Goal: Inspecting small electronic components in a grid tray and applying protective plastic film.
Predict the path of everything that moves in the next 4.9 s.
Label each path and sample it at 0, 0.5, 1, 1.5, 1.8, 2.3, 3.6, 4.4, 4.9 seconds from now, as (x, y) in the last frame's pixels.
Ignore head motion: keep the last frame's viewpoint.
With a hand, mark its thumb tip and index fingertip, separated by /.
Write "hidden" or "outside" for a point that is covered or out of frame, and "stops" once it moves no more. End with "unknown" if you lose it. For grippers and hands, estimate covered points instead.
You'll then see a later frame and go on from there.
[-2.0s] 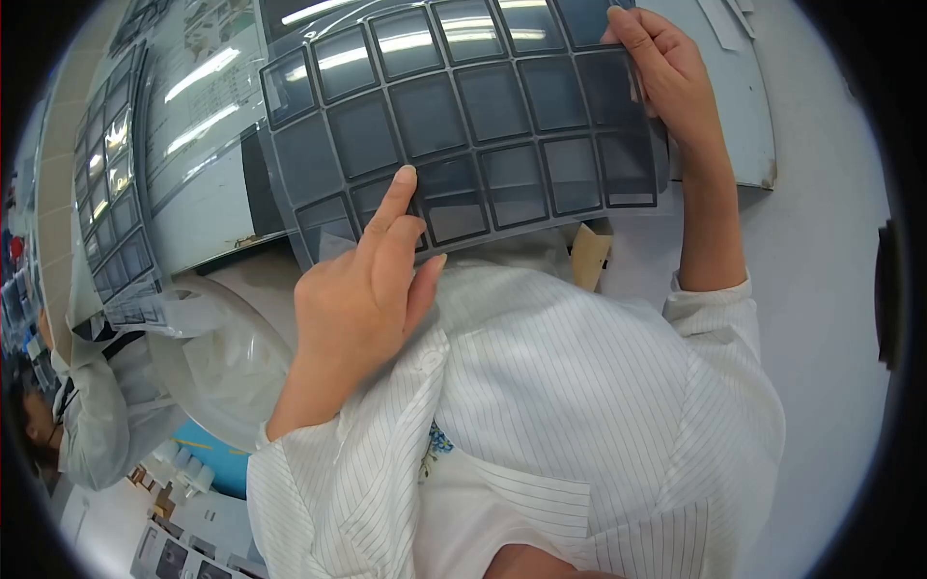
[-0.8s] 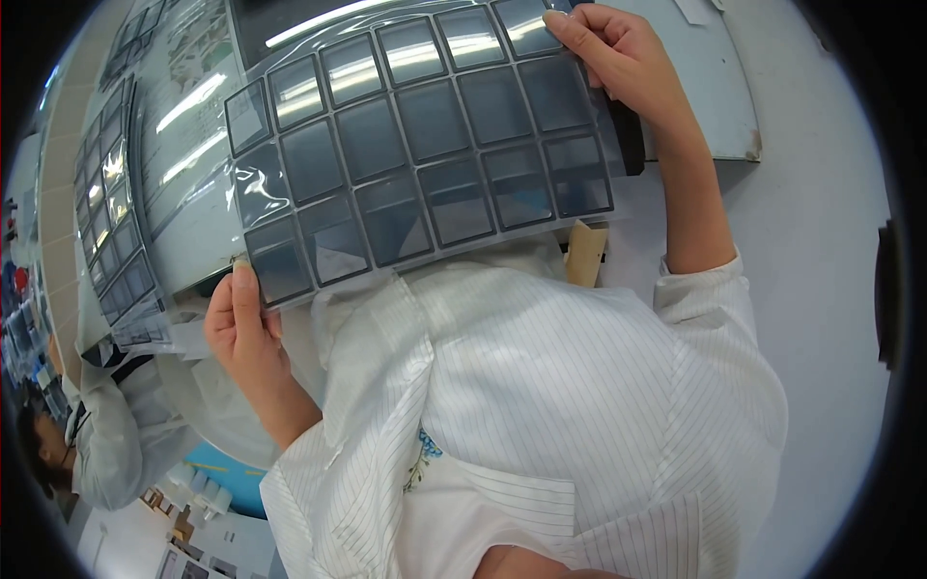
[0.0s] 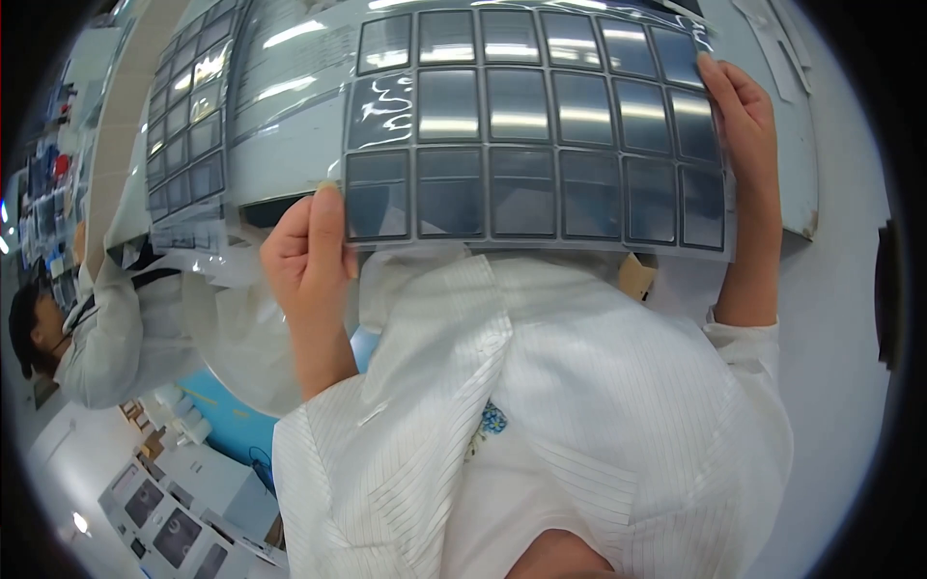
clear film sheet with a grid of black frames: (550, 109) (535, 109) (552, 111) (512, 101) (515, 93) (505, 93) (510, 111) (539, 112) (550, 113)
small black rectangular frame: (650, 200) (645, 198) (633, 197) (613, 183) (600, 178) (614, 168) (621, 177) (633, 173) (637, 174)
left hand: (321, 192)/(344, 231) (320, 181)/(342, 218) (299, 176)/(317, 212) (319, 150)/(326, 184) (556, 230)/(580, 186) (575, 220)/(622, 203) (572, 187)/(604, 214) (585, 190)/(616, 199) (594, 195)/(624, 199)
right hand: (702, 63)/(693, 82) (702, 62)/(693, 85) (700, 58)/(701, 97) (691, 61)/(692, 97) (683, 60)/(686, 95) (685, 60)/(686, 93) (609, 220)/(642, 159) (638, 180)/(675, 157) (621, 235)/(670, 182)

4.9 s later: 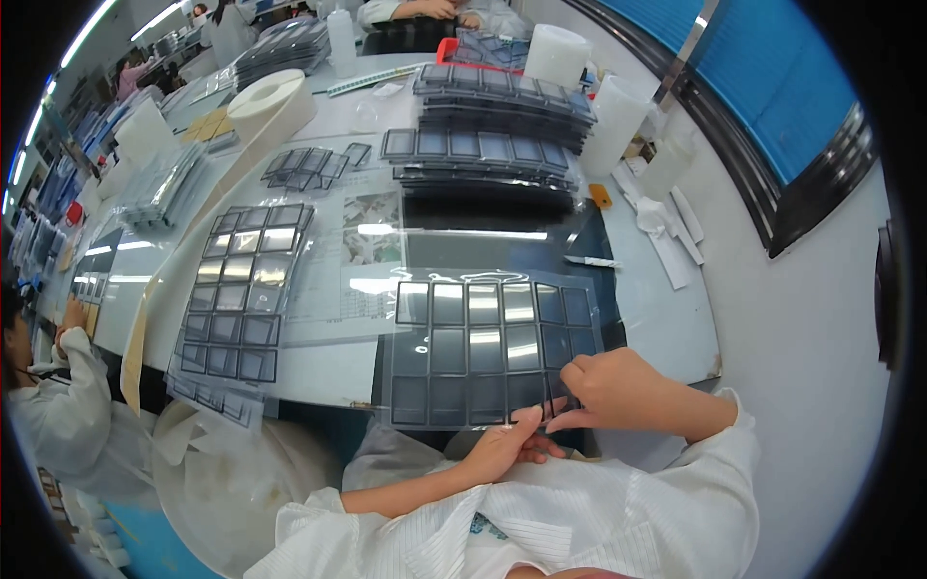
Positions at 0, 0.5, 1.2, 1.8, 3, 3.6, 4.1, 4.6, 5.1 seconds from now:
clear film sheet with a grid of black frames: (500, 349) (491, 345) (491, 345) (491, 345) (471, 340) (526, 348) (542, 353) stops
small black rectangular frame: (562, 391) (596, 146) (518, 39) hidden hidden hidden hidden hidden hidden
left hand: (535, 409)/(556, 407) (548, 447)/(559, 446) (555, 361)/(530, 356) (543, 335)/(511, 335) (361, 391)/(376, 419) (424, 396)/(425, 420) (517, 417)/(522, 399) (568, 407)/(582, 371) (572, 404)/(575, 371)
right hand: (555, 430)/(584, 390) (601, 128)/(598, 153) (533, 30)/(522, 30) (470, 24)/(466, 33) (573, 270)/(584, 272) (627, 276)/(627, 278) (634, 387)/(626, 365) (630, 393)/(628, 361) (646, 384)/(641, 355)

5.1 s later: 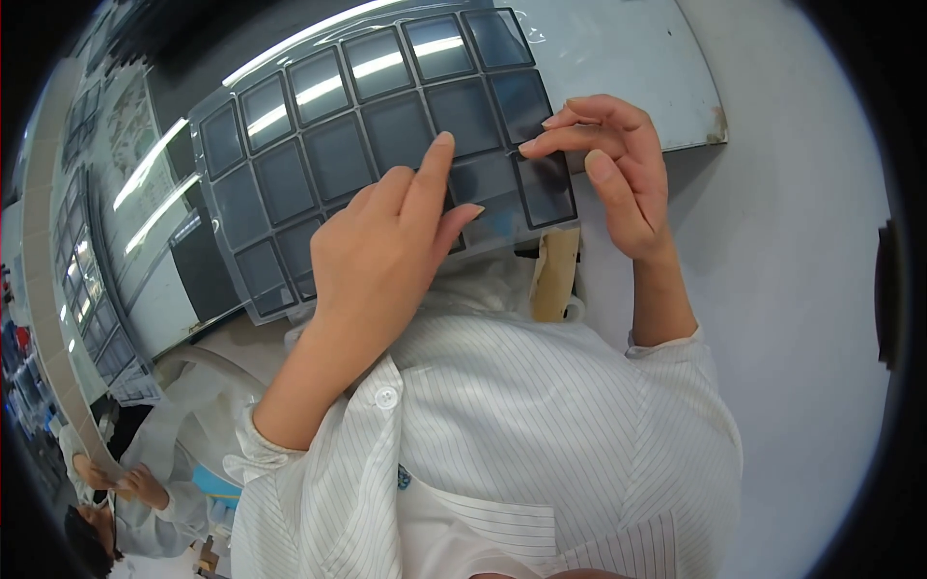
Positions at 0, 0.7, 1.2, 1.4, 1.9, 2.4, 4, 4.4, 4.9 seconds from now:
clear film sheet with a grid of black frames: (368, 142) (368, 142) (368, 142) (368, 146) (572, 82) (450, 151) stops
clear film sheet with a grid of black frames: (87, 275) (87, 275) (87, 275) (87, 275) (87, 275) (87, 275) (298, 205) (333, 202) (320, 213)
left hand: (462, 212)/(444, 156) (247, 291)/(252, 309) (224, 310)/(234, 334) (250, 294)/(286, 309) (489, 204)/(493, 256) (138, 299)/(101, 307) (237, 388)/(228, 391) (221, 336)/(242, 330) (167, 290)/(197, 295)
right hand: (595, 162)/(573, 104) (562, 18)/outside outside (497, 12)/(515, 3) outside outside (301, 27)/(307, 28) (368, 38)/(375, 40) (377, 34)/(389, 63)

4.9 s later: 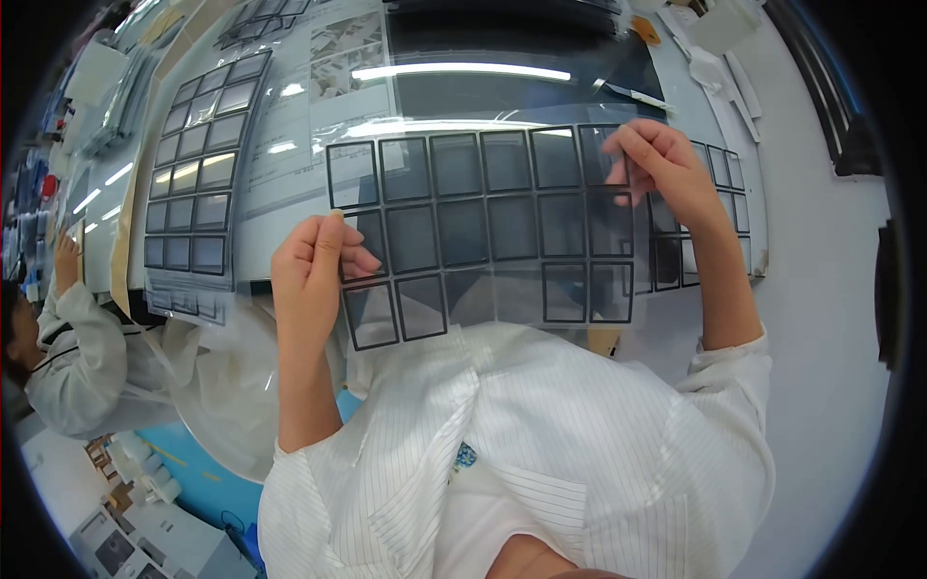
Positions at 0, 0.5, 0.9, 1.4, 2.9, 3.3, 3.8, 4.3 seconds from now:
clear film sheet with a grid of black frames: (488, 229) (552, 267) (554, 246) (578, 276) (453, 292) (435, 262) (422, 208) (423, 197)
left hand: (335, 217)/(356, 240) (370, 239)/(395, 278) (364, 206)/(393, 250) (390, 247)/(419, 294) (287, 258)/(307, 300) (268, 248)/(290, 286) (291, 195)/(275, 203) (506, 275)/(505, 208)
right hand: (621, 133)/(608, 152) (683, 164)/(673, 177) (695, 160)/(682, 172) (703, 172)/(695, 189) (627, 167)/(632, 221) (597, 140)/(606, 194) (559, 112)/(570, 148) (543, 138)/(565, 148)

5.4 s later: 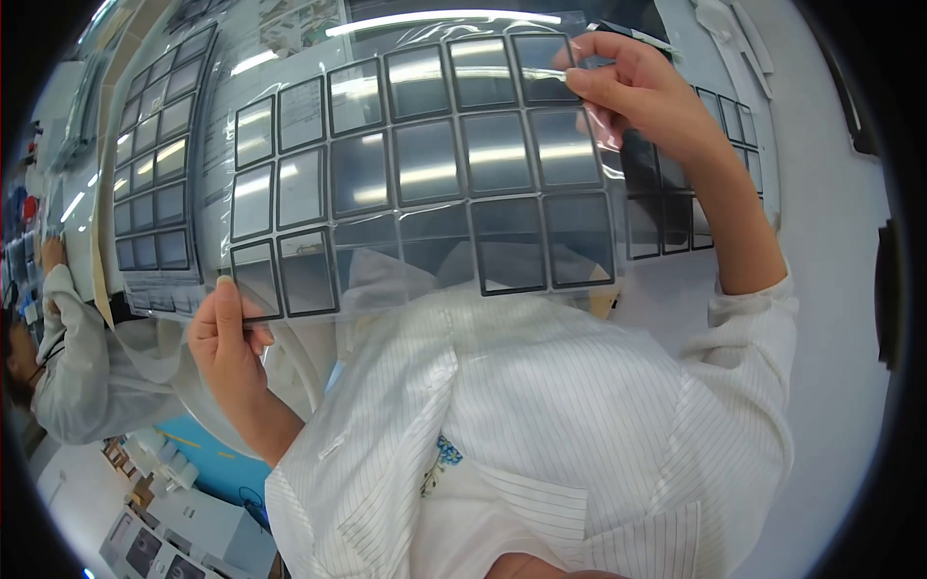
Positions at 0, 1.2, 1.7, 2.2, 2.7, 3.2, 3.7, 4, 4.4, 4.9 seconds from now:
clear film sheet with a grid of black frames: (398, 164) (490, 152) (523, 113) (509, 116) (512, 99) (528, 96) (702, 156) (724, 173) stops
left hand: (220, 285)/(247, 308) (317, 273)/(345, 304) (290, 247)/(322, 290) (310, 228)/(325, 244) (316, 146)/(300, 127) (327, 131)/(310, 127) (517, 148)/(504, 158) (621, 175)/(598, 179) stops
right hand: (568, 76)/(559, 70) (664, 89)/(651, 74) (665, 56)/(646, 45) (645, 60)/(633, 51) (685, 51)/(671, 30) (682, 58)/(662, 26) (783, 113)/(775, 107) (771, 131)/(763, 126) (762, 127)/(754, 121) (760, 128)/(753, 122)

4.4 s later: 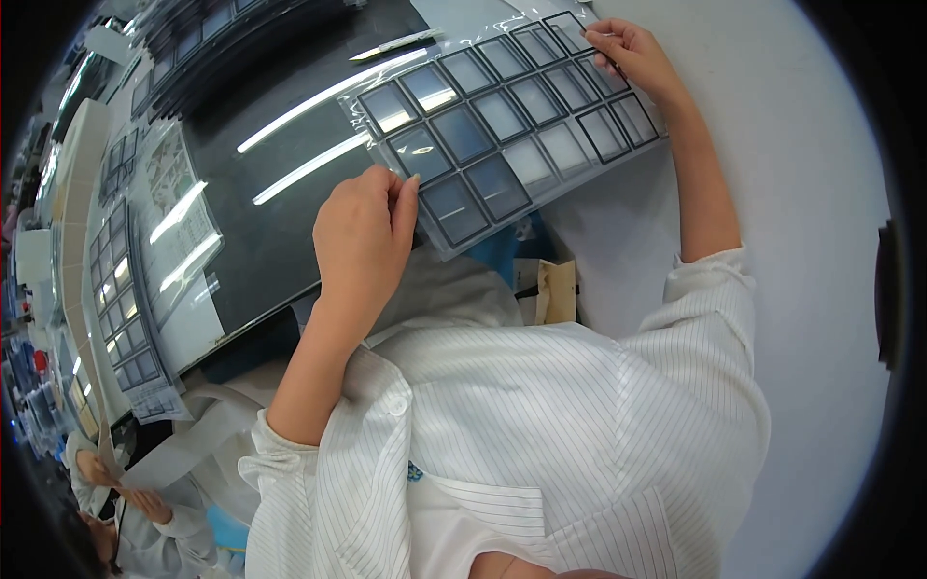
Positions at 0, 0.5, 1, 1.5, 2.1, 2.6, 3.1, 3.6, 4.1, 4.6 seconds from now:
clear film sheet with a grid of black frames: (523, 113) (523, 113) (523, 113) (523, 113) (509, 110) (491, 106) (346, 231) (336, 232) (302, 267) (265, 264)
clear film sheet with a grid of black frames: (521, 109) (516, 109) (513, 114) (510, 108) (506, 107) (488, 101) (343, 229) (330, 233) (297, 268) (258, 268)
slim white craft knife: (395, 45) (395, 45) (395, 45) (395, 45) (395, 45) (395, 45) (400, 45) (372, 45) (274, 172) (250, 314)
left hand: (412, 183)/(394, 202) (412, 184)/(390, 202) (412, 187)/(390, 205) (411, 194)/(386, 209) (464, 236)/(493, 260) (429, 207)/(482, 254) (264, 351)/(320, 380) (277, 329)/(308, 322) (239, 332)/(304, 337) (259, 333)/(303, 326)
right hand: (589, 34)/(584, 35) (586, 37)/(582, 38) (583, 39)/(582, 41) (591, 42)/(599, 40) (614, 121)/(601, 103) (604, 58)/(600, 58) (456, 31)/(448, 24) (402, 34)/(394, 26) (315, 151)/(305, 136) (282, 286)/(260, 295)

